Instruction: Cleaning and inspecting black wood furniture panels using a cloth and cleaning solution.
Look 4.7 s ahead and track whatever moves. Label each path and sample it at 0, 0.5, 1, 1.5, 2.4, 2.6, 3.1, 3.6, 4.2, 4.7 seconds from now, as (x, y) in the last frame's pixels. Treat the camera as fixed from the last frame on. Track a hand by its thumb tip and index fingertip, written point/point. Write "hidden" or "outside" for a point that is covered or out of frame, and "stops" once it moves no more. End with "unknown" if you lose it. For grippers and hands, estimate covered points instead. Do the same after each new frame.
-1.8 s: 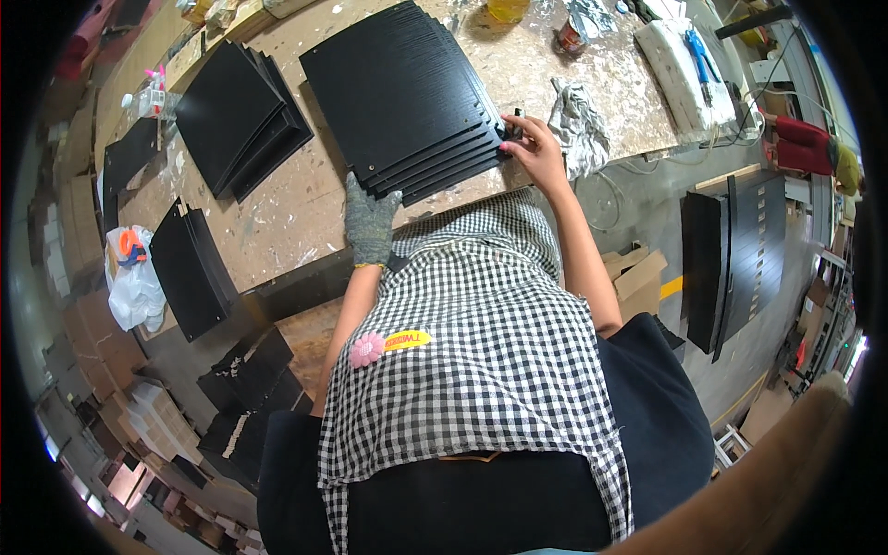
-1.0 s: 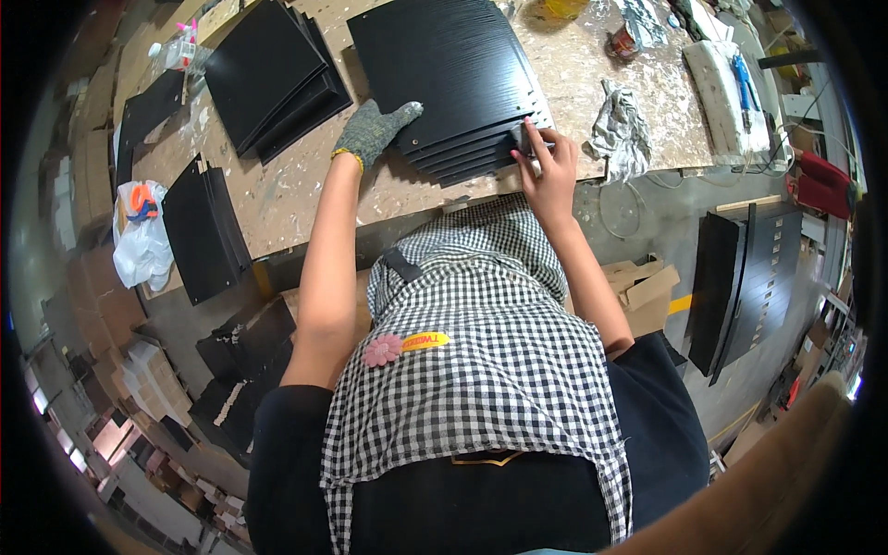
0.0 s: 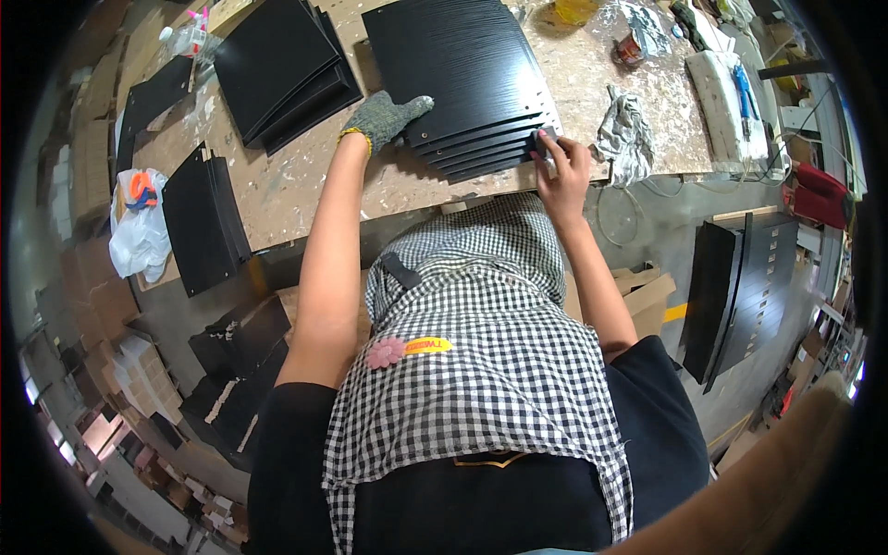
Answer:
small grey sanding block: (545, 140) (423, 171) (506, 155) (489, 154) (421, 189) (510, 159) (513, 167) (483, 176) (568, 158) (554, 148)
right hand: (535, 157)/(537, 133) (442, 198)/(420, 180) (500, 175)/(503, 151) (498, 178)/(486, 161) (445, 208)/(430, 188) (515, 183)/(508, 164) (508, 186)/(512, 167) (502, 196)/(483, 179) (564, 177)/(560, 162) (562, 167)/(563, 150)

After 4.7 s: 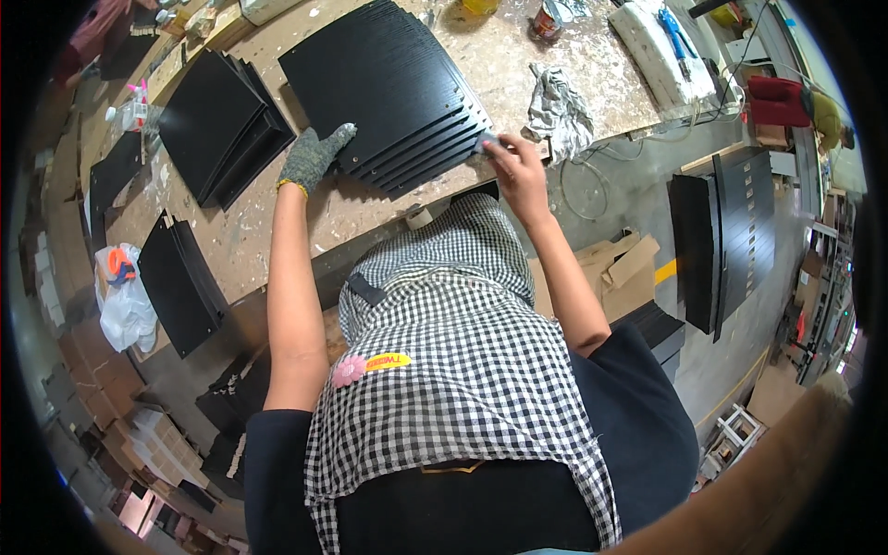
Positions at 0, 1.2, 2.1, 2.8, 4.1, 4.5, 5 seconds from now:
small grey sanding block: (487, 142) (487, 105) (362, 180) (498, 112) hidden hidden hidden
white cleaning cloth: (559, 112) (559, 112) (559, 112) (559, 112) (453, 153) (455, 127) (449, 114)
left hand: (354, 130)/(332, 133) (357, 127)/(337, 131) (368, 125)/(348, 138) (365, 128)/(342, 137) (360, 125)/(317, 141) (355, 122)/(331, 132) (341, 96)/(320, 118)
right hand: (500, 158)/(496, 142) (482, 123)/(490, 102) (379, 205)/(366, 187) (501, 126)/(510, 103) (409, 181)/(388, 157) (461, 143)/(441, 119) (391, 134)/(382, 116)

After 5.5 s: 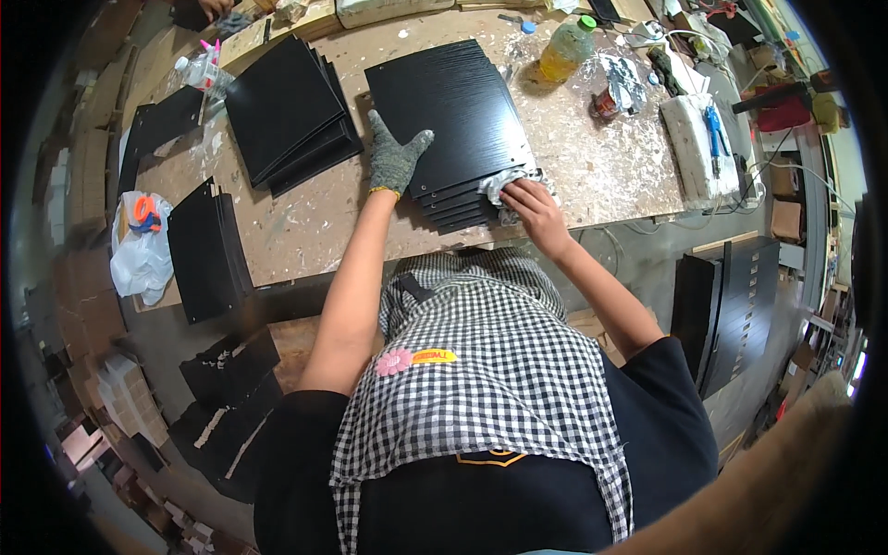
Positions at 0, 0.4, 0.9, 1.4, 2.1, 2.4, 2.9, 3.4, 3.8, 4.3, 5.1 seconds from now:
white cleaning cloth: (508, 189) (471, 195) (469, 194) (502, 191) (502, 196) (462, 208) (471, 213) (543, 204) (475, 217) (484, 216) (562, 122)
left hand: (434, 136)/(371, 115) (426, 137)/(366, 116) (416, 133)/(363, 114) unknown
right hand: (511, 210)/(497, 190) (473, 216)/(454, 205) (464, 216)/(445, 201) (488, 220)/(471, 203) (502, 222)/(480, 206) (442, 243)/(418, 231) (456, 241)/(431, 230) (533, 224)/(514, 210) (457, 252)/(435, 240) (468, 251)/(449, 243) (593, 126)/(577, 116)

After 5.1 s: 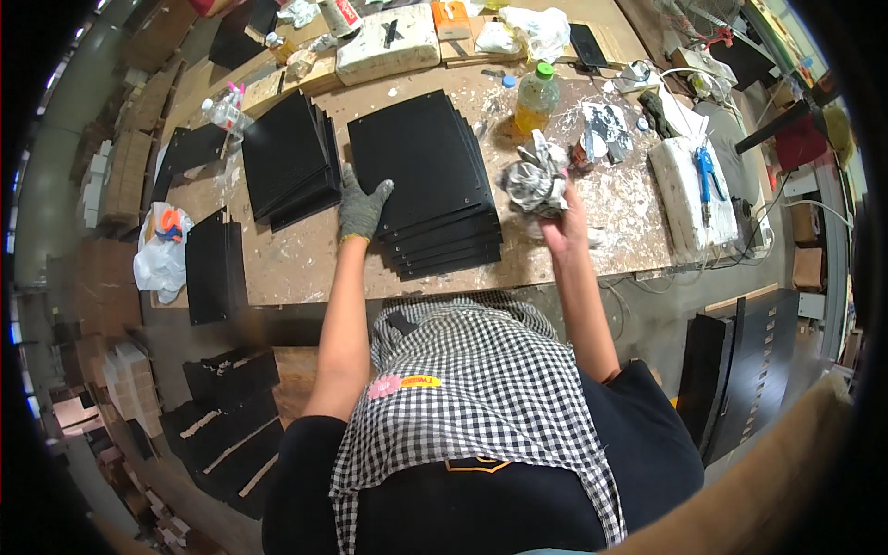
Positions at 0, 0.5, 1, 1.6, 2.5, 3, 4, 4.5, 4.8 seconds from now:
stack of black wood panels: (423, 178) (401, 160) (431, 179) (442, 183) (437, 184) (434, 191) stops
white cleaning cloth: (537, 176) (484, 171) (553, 60) (538, 64) (562, 73) (500, 138) (490, 141) (471, 156) (465, 139)
left hand: (391, 184)/(350, 163) (468, 187)/(474, 172) (457, 90)/(438, 80) (463, 107)/(450, 110) (447, 110)/(443, 114) stops
right hand: (564, 178)/(550, 169) (500, 191)/(496, 166) (559, 78)/(558, 57) (536, 80)/(541, 61) (559, 82)/(571, 69) (496, 151)/(502, 129) (487, 133)/(489, 128) (472, 158)/(464, 143) (467, 140)/(463, 127)

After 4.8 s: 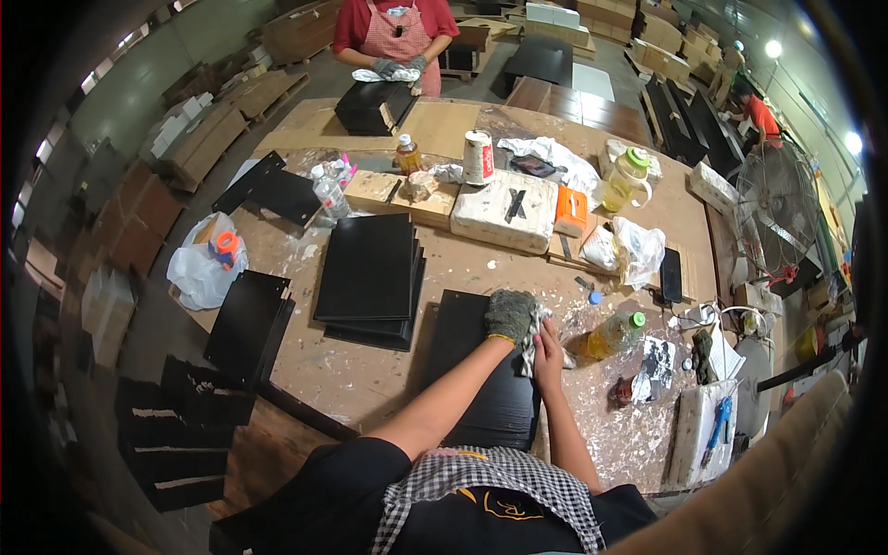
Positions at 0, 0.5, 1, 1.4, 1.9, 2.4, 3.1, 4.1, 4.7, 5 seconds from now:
white cleaning cloth: (536, 337) (531, 397) (537, 334) (544, 408) (539, 337) (537, 342) (530, 411) (546, 361) (559, 417) (551, 372)
left hand: (531, 306)/(526, 306) (531, 299)/(525, 303) (532, 305)/(528, 305) (531, 299)/(526, 301) (531, 303)/(523, 304) (526, 298)/(516, 296) (525, 307)/(516, 307) (529, 307)/(524, 308) (479, 324)/(457, 294) (471, 344)/(438, 308)
right hand: (537, 339)/(539, 325) (533, 401)/(534, 390) (541, 339)/(543, 324) (546, 411)/(547, 398) (541, 339)/(545, 328) (539, 344)/(542, 330) (538, 408)/(542, 396) (546, 362)/(548, 350) (568, 409)/(567, 404) (547, 360)/(549, 351)

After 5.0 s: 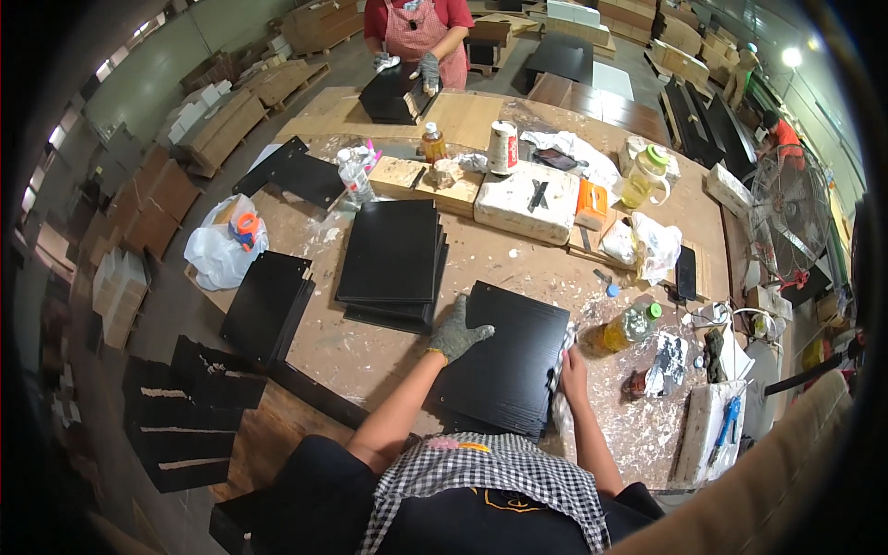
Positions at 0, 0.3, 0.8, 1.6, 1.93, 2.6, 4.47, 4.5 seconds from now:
white cleaning cloth: (565, 364) (566, 356) (569, 353) (667, 295) (646, 306) (648, 359) (557, 368) (557, 358)
green-capped bottle of yellow liquid: (629, 327) (629, 327) (629, 327) (629, 324) (621, 329) (691, 322) (627, 322) (627, 322)
left hand: (488, 331)/(457, 296) (493, 329)/(463, 297) (493, 332)/(462, 300) (489, 327)/(459, 299) (490, 327)/(459, 302) (492, 324)/(459, 297) (540, 306)/(528, 287) (539, 306)/(528, 287)
right hand: (561, 352)/(563, 343) (564, 360)/(562, 360) (565, 357)/(564, 353) (656, 318)/(662, 299) (639, 312)/(657, 298) (676, 347)/(672, 338) (549, 372)/(556, 361) (552, 360)/(557, 350)

